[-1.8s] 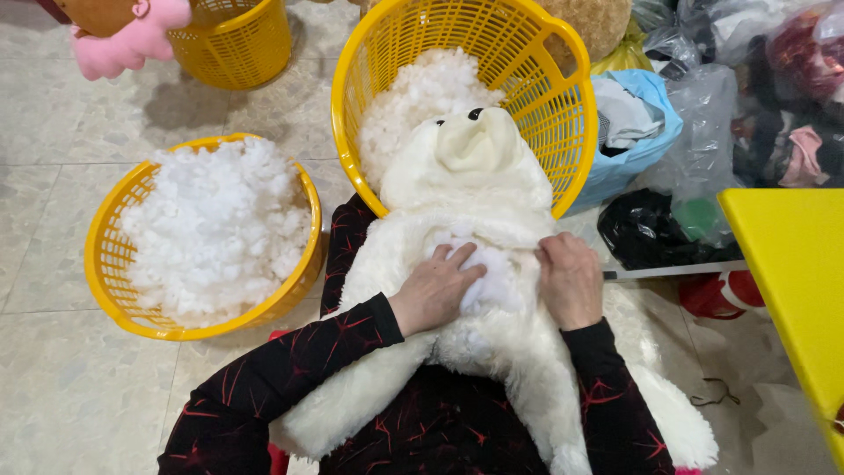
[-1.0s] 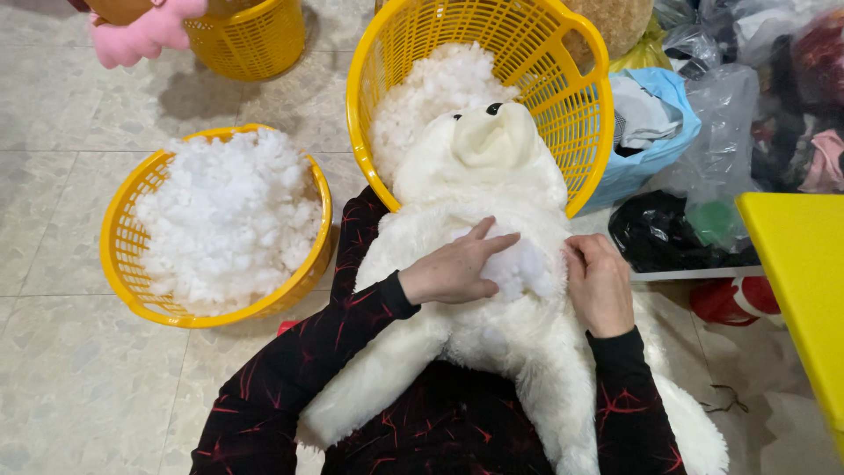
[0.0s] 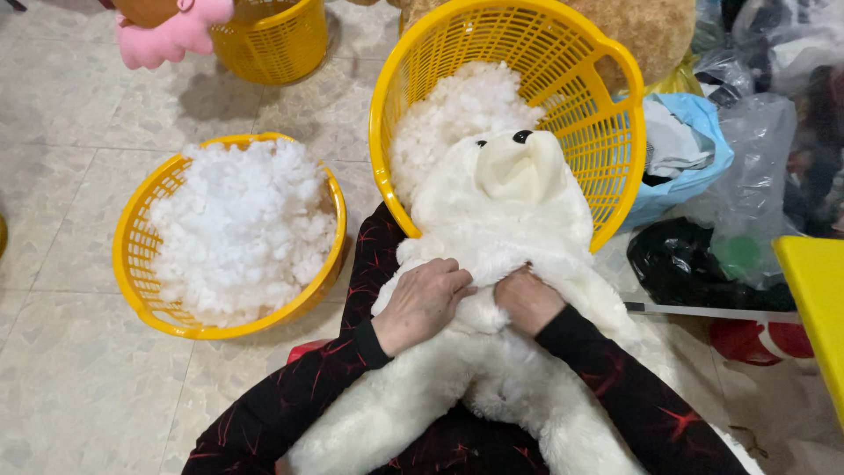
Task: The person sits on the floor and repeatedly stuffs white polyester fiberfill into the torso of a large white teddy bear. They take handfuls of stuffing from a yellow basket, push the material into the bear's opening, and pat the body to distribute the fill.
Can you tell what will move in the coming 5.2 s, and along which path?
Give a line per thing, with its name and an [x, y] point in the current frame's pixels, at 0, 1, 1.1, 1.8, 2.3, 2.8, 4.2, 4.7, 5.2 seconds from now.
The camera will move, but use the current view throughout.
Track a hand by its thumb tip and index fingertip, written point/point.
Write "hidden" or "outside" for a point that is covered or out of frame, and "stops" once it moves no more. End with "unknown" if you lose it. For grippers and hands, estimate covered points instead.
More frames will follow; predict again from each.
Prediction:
large white teddy bear: [501, 281] [476, 244] [479, 245] [481, 276] [481, 276] [493, 286] stops
clump of white fiberfill: hidden [490, 105] [489, 107] [508, 77] [544, 277] [515, 286] [531, 309] [503, 301] [508, 300]
left hand: [473, 293]/[459, 293] [463, 130]/[495, 115] [474, 115]/[485, 113] [493, 72]/[496, 57] [505, 309]/[531, 274] [490, 326]/[517, 290] [500, 323]/[508, 294] [450, 319]/[489, 250] [462, 304]/[483, 296]
right hand: [511, 303]/[516, 299] [479, 200]/[481, 157] [480, 199]/[482, 157] [539, 149]/[576, 103] [561, 312]/[557, 247] [524, 331]/[519, 287] [555, 331]/[562, 293] [470, 363]/[520, 269] [541, 315]/[534, 295]

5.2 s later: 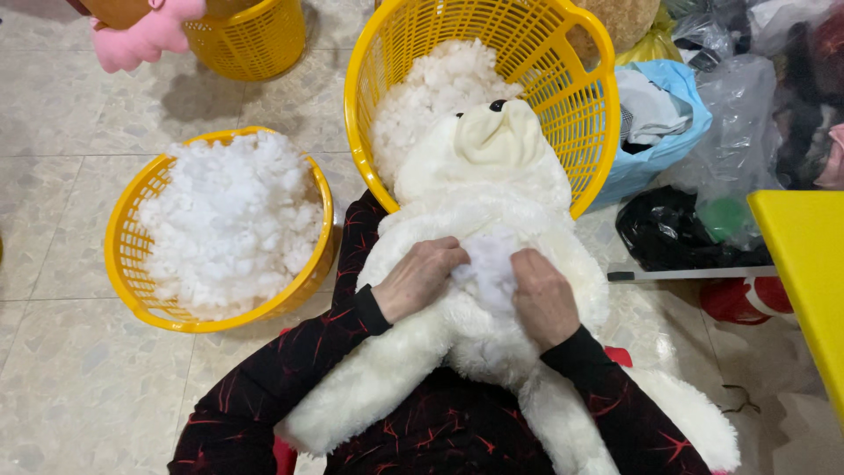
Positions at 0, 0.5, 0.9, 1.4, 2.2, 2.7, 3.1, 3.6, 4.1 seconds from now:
left hand: [445, 273]/[465, 264] [497, 334]/[488, 217] [503, 322]/[505, 227] [474, 280]/[485, 275] [486, 327]/[498, 289] [468, 329]/[457, 251] [494, 299]/[492, 272] [466, 287]/[473, 286] [448, 284]/[466, 247]
right hand: [524, 280]/[516, 262] [512, 289]/[524, 233] [503, 308]/[523, 252] [515, 293]/[510, 274] [508, 275]/[520, 228] [512, 284]/[512, 274] [503, 301]/[508, 253] [514, 294]/[509, 279] [550, 284]/[536, 258]

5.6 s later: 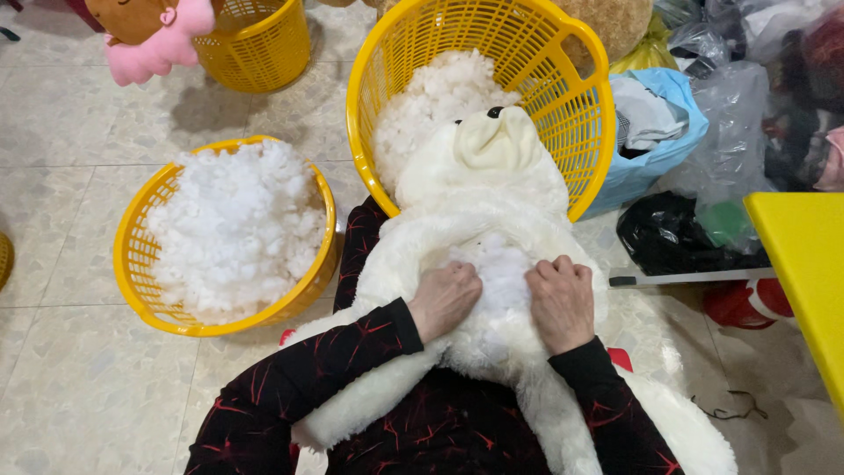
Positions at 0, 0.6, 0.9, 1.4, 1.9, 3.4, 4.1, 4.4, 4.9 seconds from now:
clump of white fiberfill: [498, 273] [501, 272] [503, 268] [519, 270] [500, 262] [475, 255] hidden hidden hidden
left hand: [460, 293]/[459, 293] [490, 276]/[496, 214] [472, 284]/[466, 287] [472, 306]/[507, 257] [497, 317]/[520, 288] [445, 229]/[441, 232] [441, 252]/[412, 227] [442, 270]/[438, 265] [453, 289]/[457, 284]
right hand: [538, 288]/[527, 282] [522, 293]/[520, 257] [528, 278]/[528, 276] [579, 267]/[570, 239] [560, 264]/[570, 256] [484, 278]/[486, 262] [485, 287]/[487, 279] [469, 289]/[463, 267] [427, 273]/[414, 249]

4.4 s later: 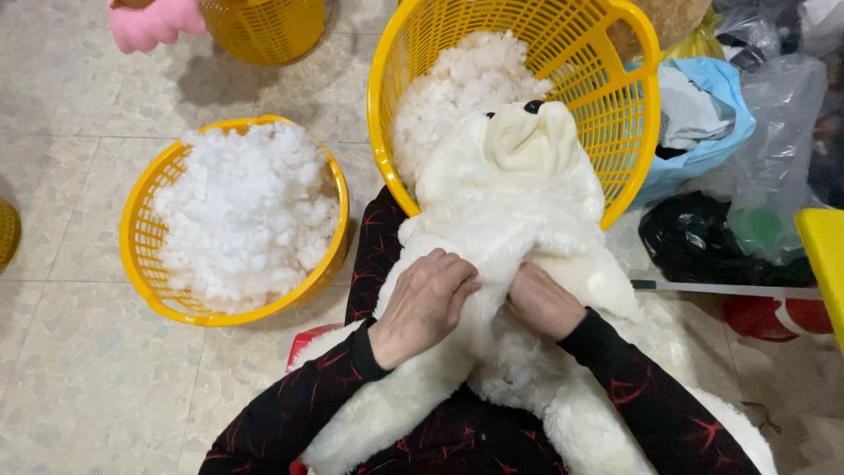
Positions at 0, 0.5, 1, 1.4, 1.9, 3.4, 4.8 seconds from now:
large white teddy bear: [501, 270] [491, 266] [500, 274] [493, 282] [486, 285] [486, 285] [505, 268]
clump of white fiberfill: hidden hidden hidden hidden [472, 82] [589, 167] [522, 287]
left hand: [476, 286]/[472, 279] [487, 306]/[493, 302] [457, 294]/[466, 275] [453, 149]/[450, 122] [467, 94]/[440, 57] [596, 159]/[586, 152] [506, 355]/[524, 242]
right hand: [496, 295]/[491, 271] [451, 275]/[437, 248] [539, 312]/[508, 282] [549, 115]/[540, 108] [482, 83]/[497, 51] [653, 137]/[602, 138] [519, 331]/[560, 265]

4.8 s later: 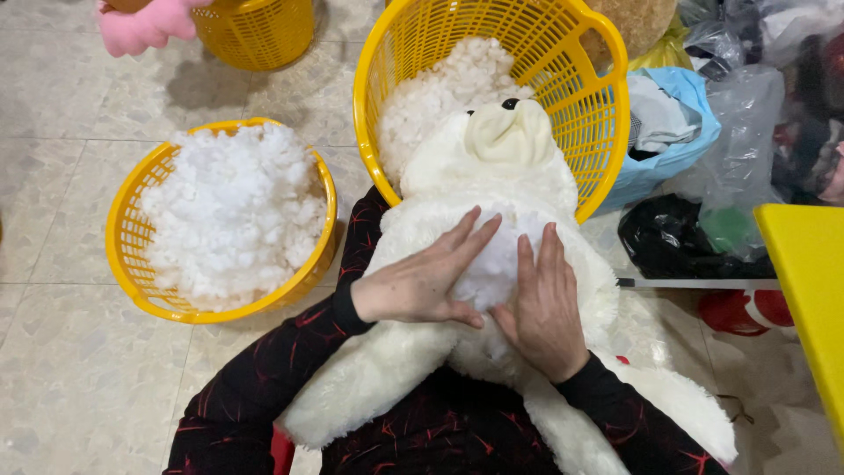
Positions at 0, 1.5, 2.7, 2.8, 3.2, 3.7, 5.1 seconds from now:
clump of white fiberfill: [493, 261] [504, 260] [499, 266] [499, 260] [504, 269] [512, 266] [500, 270]
left hand: [478, 325]/[494, 216] [487, 270]/[488, 240] [472, 295]/[494, 241] [482, 288]/[495, 255] [473, 272]/[471, 274] [473, 281]/[492, 229] [456, 250]/[454, 245]
right hand: [493, 307]/[528, 238] [538, 275]/[532, 232] [493, 303]/[520, 249] [488, 303]/[507, 254] [532, 284]/[528, 280] [544, 281]/[545, 254] [510, 296]/[518, 286]

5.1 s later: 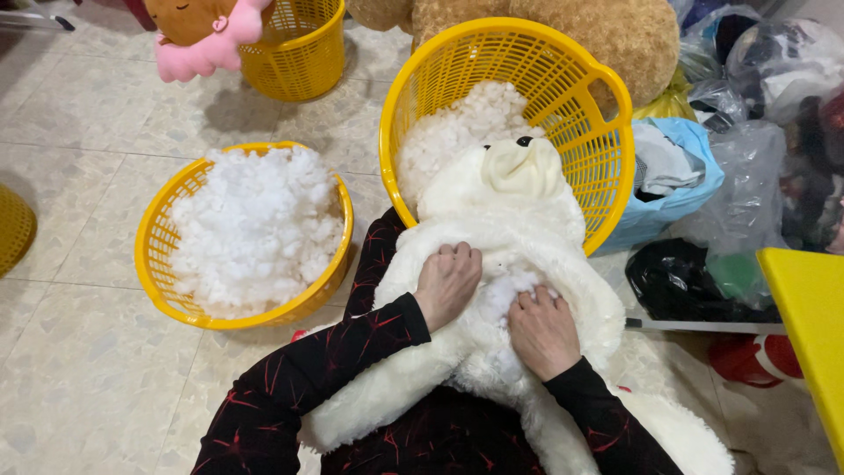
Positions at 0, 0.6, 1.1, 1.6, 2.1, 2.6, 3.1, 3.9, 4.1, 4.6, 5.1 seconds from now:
clump of white fiberfill: [504, 293] [526, 280] [527, 287] [520, 268] [516, 274] [526, 288] [507, 296] [521, 278] [523, 276] [513, 293] [505, 283]
left hand: [462, 272]/[461, 267] [503, 300]/[511, 288] [495, 294]/[488, 288] [506, 312]/[496, 303] [495, 291]/[491, 277] [509, 302]/[506, 285] [495, 305]/[496, 277] [499, 278]/[503, 251] [501, 292]/[515, 252] [479, 294]/[476, 299] [483, 286]/[482, 283]
right hand: [513, 320]/[521, 311] [532, 313]/[539, 278] [551, 312]/[554, 313] [517, 314]/[516, 277] [527, 306]/[524, 276] [552, 303]/[551, 304] [500, 314]/[518, 270] [540, 295]/[552, 275] [528, 301]/[538, 268] [547, 291]/[545, 289] [496, 310]/[519, 267]

